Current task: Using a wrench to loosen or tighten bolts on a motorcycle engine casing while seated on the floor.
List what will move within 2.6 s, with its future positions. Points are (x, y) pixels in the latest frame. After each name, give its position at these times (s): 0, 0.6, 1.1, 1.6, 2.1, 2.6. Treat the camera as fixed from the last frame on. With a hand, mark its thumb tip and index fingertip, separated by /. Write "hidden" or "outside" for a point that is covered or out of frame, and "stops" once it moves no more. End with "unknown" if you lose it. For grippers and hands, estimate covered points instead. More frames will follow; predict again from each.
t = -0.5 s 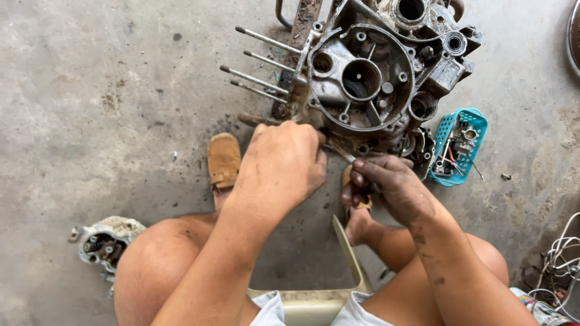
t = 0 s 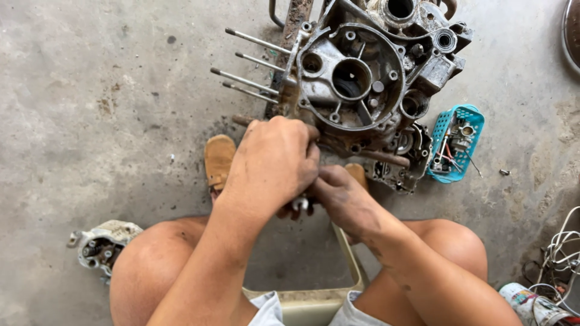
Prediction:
silver metal wrench: (304, 192) (323, 177) (336, 167) (329, 179) (333, 177) (337, 175)
right hand: (288, 173)/(291, 198) (305, 176)/(303, 193) (325, 168)/(322, 189) (325, 180)/(323, 204) (294, 178)/(291, 194) (332, 179)/(336, 202)

